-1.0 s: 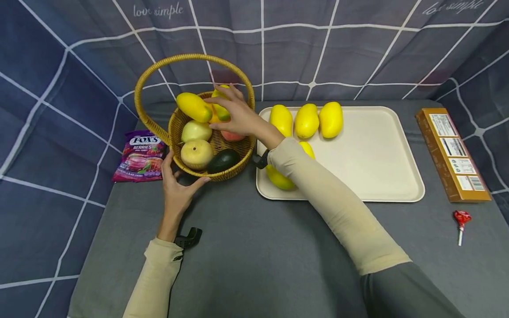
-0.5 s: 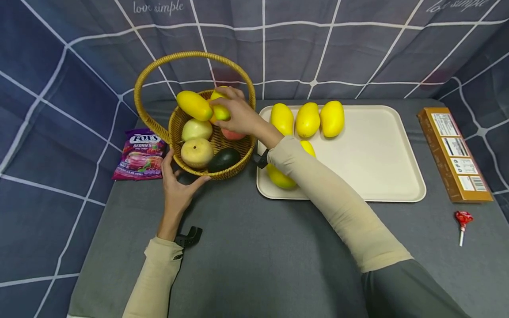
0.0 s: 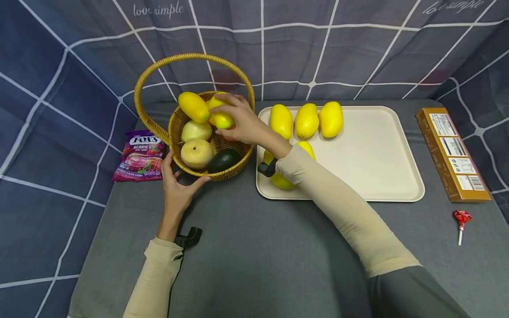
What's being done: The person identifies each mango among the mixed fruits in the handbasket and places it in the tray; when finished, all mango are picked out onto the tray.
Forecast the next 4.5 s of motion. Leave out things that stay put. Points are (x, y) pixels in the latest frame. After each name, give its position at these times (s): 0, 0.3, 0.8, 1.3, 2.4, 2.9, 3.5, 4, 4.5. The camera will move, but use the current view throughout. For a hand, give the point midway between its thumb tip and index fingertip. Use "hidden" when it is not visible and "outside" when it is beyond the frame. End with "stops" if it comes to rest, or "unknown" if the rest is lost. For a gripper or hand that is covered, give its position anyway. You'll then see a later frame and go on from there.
yellow mango: (220, 113) (228, 114) (233, 120) (259, 121) (356, 109) (360, 120) stops
right hand: (210, 120) (214, 123) (220, 134) (250, 136) (348, 117) (354, 122) (352, 121) (352, 123) (341, 114)

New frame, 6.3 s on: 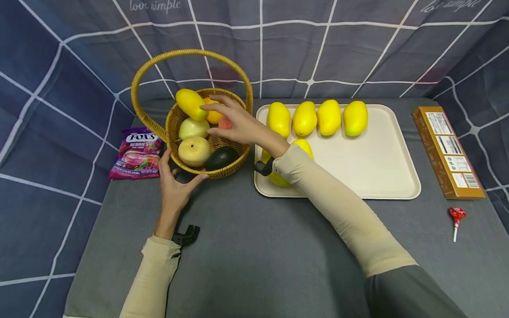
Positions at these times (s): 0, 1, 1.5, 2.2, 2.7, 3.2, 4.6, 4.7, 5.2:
yellow mango: (192, 104) (191, 104) (192, 104) (194, 103) (205, 107) (227, 113) (314, 131) (320, 136) (334, 154)
right hand: (201, 118) (183, 109) (184, 111) (189, 113) (202, 120) (226, 128) (313, 146) (320, 151) (331, 166)

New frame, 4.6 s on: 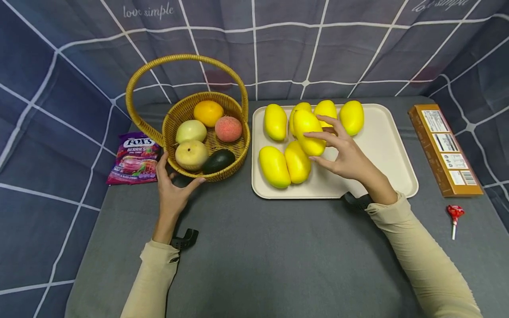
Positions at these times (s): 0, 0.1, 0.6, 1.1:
yellow mango: (309, 132) (315, 137) (329, 154) (328, 155)
right hand: (308, 147) (315, 152) (328, 167) (324, 166)

